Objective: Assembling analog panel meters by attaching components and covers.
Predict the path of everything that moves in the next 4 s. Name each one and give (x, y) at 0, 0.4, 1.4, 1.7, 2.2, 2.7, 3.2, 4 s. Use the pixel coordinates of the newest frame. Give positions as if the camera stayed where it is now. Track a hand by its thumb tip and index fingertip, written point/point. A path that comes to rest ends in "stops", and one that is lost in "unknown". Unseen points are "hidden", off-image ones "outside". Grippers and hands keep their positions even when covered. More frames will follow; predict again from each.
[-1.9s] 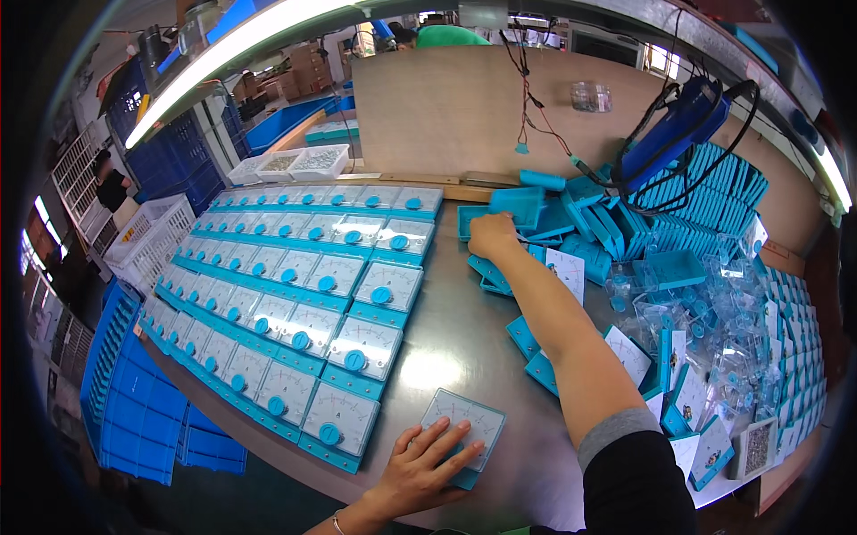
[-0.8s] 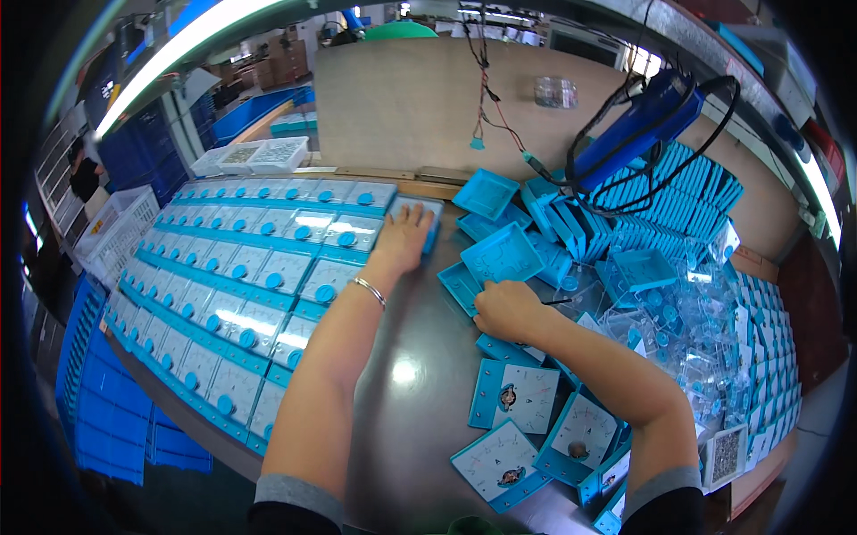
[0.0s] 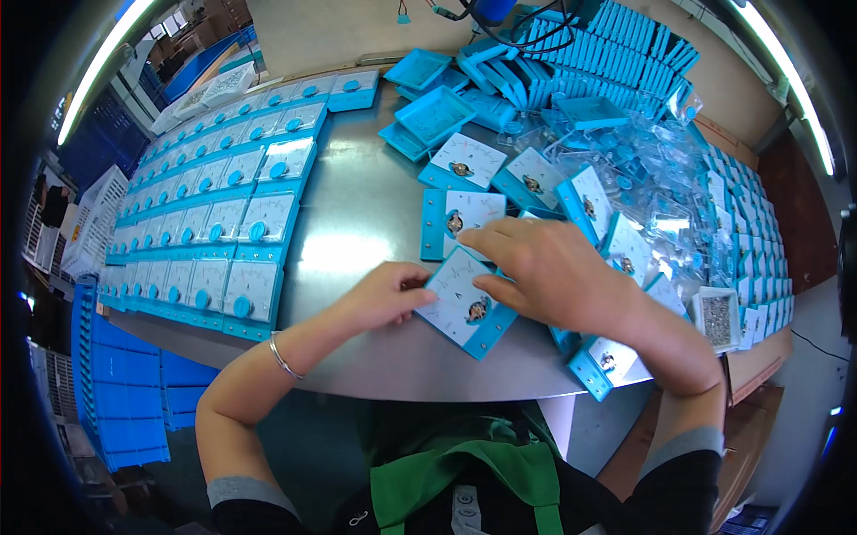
blue panel meter with white dial: (466, 302) (375, 298) (461, 357) (449, 363) (466, 370) (486, 387) (475, 389) (398, 329)
small red-handled screwdriver: hidden hidden hidden (556, 402) (495, 404) (524, 402) (529, 375) hidden
left hand: (430, 299)/(435, 288) (325, 306)/(338, 299) (442, 386)/(463, 344) (452, 381)/(460, 355) (463, 394)/(466, 368) (487, 411)/(490, 390) (474, 413)/(477, 386) (405, 360)/(401, 338)
right hand: (489, 286)/(478, 251) (546, 389)/(529, 375) (514, 372)/(497, 372) (554, 347)/(542, 320) (557, 344)/(547, 316) (558, 329)/(546, 316) (498, 400)/(499, 343) (579, 161)/(588, 163)

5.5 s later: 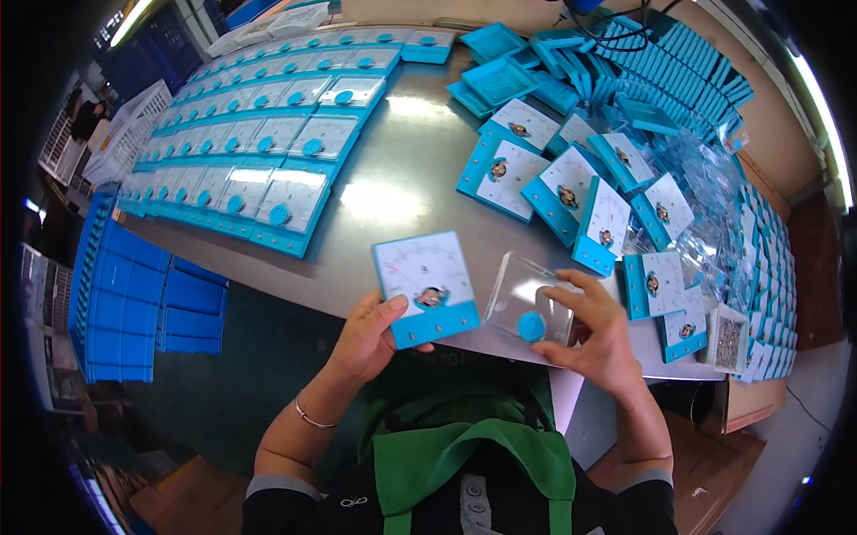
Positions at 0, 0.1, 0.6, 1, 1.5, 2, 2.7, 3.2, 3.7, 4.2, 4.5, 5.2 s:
blue panel meter with white dial: (426, 288) (450, 308) (469, 320) (482, 331) (486, 338) (491, 347) (507, 351) (456, 274) (381, 247) (372, 290) (344, 344) (350, 320)
clear cover with blue knob: (529, 301) (505, 282) (471, 296) (485, 312) (488, 327) (492, 335) (509, 339) (450, 286) (350, 243) (340, 289) (305, 345) (316, 314)
blue plastic back case: (499, 82) (499, 82) (499, 82) (499, 82) (499, 82) (499, 82) (499, 82) (499, 82) (502, 70) (479, 71) (469, 273) (478, 290)
left hand: (396, 294)/(414, 283) (404, 289)/(447, 291) (421, 292)/(470, 303) (428, 300)/(474, 309) (462, 365)/(477, 330) (468, 367)/(491, 345) (479, 369)/(498, 349) (460, 328)/(413, 232) (393, 298)/(390, 214) (388, 308)/(383, 219) (354, 365)/(352, 265) (382, 358)/(360, 248)
right hand: (531, 345)/(533, 293) (518, 337)/(524, 277) (495, 339)/(493, 283) (498, 356)/(491, 302) (504, 350)/(493, 336) (498, 369)/(491, 359) (499, 383)/(497, 368) (488, 326)/(504, 312) (480, 102)/(488, 99) (492, 85)/(498, 91) (525, 269)/(517, 283) (491, 334)/(494, 265)

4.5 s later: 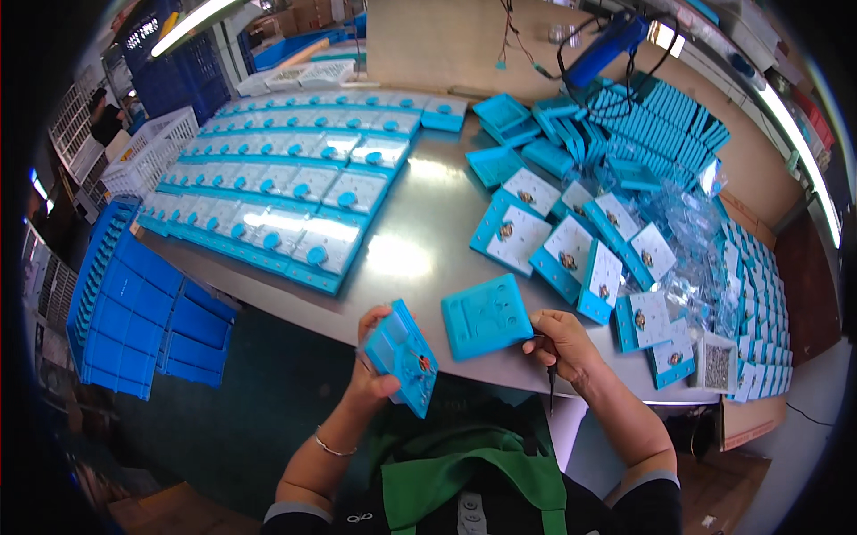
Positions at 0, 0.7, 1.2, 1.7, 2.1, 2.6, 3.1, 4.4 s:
blue panel meter with white dial: (402, 357) (415, 341) (427, 334) (458, 349) (477, 346) (496, 301) (430, 144) (434, 136)
blue panel meter with white dial: (528, 193) (528, 193) (528, 193) (528, 193) (528, 193) (528, 193) (528, 193) (511, 342)
clear cover with blue knob: (371, 356) (388, 337) (410, 332) (439, 346) (462, 343) (501, 289) (432, 141) (436, 130)
blue plastic back case: (486, 317) (494, 329) (458, 334) (489, 359) (498, 338) hidden hidden hidden
small red-handled screwdriver: (552, 373) hidden hidden hidden (527, 371) (535, 338) (520, 359) (558, 329)
left hand: (392, 387)/(386, 306) (417, 381)/(397, 291) (450, 377)/(424, 291) (473, 402)/(452, 304) (490, 387)/(472, 300) (462, 331)/(489, 298) (415, 161)/(430, 138) (469, 357)/(469, 333)
right hand: (532, 314)/(525, 326) (503, 370)/(507, 310) (465, 397)/(479, 323) (485, 421)/(502, 346) (499, 390)/(509, 327) (547, 286)/(513, 286) (498, 315)/(471, 312) (528, 331)/(529, 299)

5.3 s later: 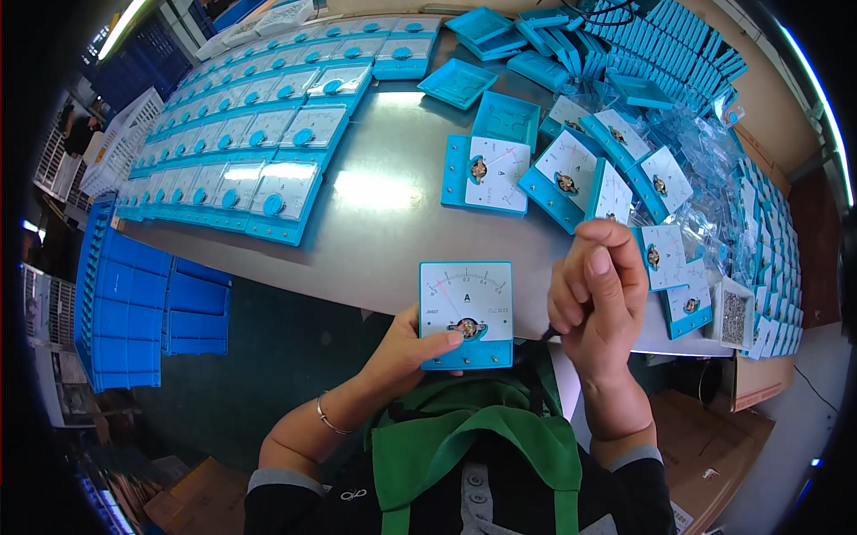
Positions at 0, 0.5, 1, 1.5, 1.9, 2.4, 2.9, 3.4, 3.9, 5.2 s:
blue panel meter with white dial: (466, 314) (482, 328) (508, 333) (474, 259) (471, 246) (473, 265) (390, 238) (457, 224) (461, 223) (482, 313)
clear cover with blue knob: hidden hidden hidden hidden hidden (676, 99) (515, 280) (491, 289) stops
small red-handled screwdriver: (552, 332) (510, 337) (543, 335) hidden hidden hidden (589, 317) (595, 314) (598, 313) hidden
left hand: (461, 337)/(464, 306) (477, 347)/(481, 319) (488, 359)/(489, 334) (460, 295)/(460, 265) (459, 289)/(462, 259) (463, 301)/(464, 269) (387, 262)/(384, 240) (457, 245)/(455, 229) (461, 246)/(458, 228) (427, 289)/(477, 296)
right hand: (584, 254)/(570, 224) (571, 270)/(563, 241) (569, 252)/(559, 237) (646, 131)/(649, 132) (644, 127)/(645, 127) (691, 103)/(690, 99) (506, 323)/(504, 296) (500, 321)/(497, 268) (503, 320)/(497, 271) (508, 332)/(499, 275)

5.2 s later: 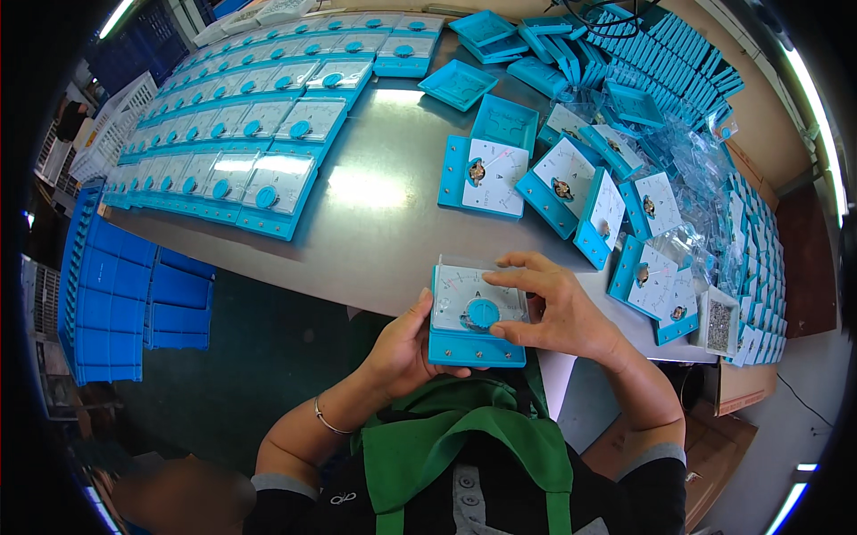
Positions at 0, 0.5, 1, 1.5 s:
blue panel meter with white dial: (478, 316) (473, 315) (491, 330) (480, 325)
clear cover with blue knob: (482, 293) (474, 298) (492, 319) (482, 313)
left hand: (421, 289)/(470, 298) (421, 292)/(469, 298) (469, 368)/(484, 328) (465, 349)/(474, 322)
right hand: (503, 334)/(494, 278) (494, 344)/(483, 292) (505, 335)/(487, 323) (499, 356)/(517, 281)

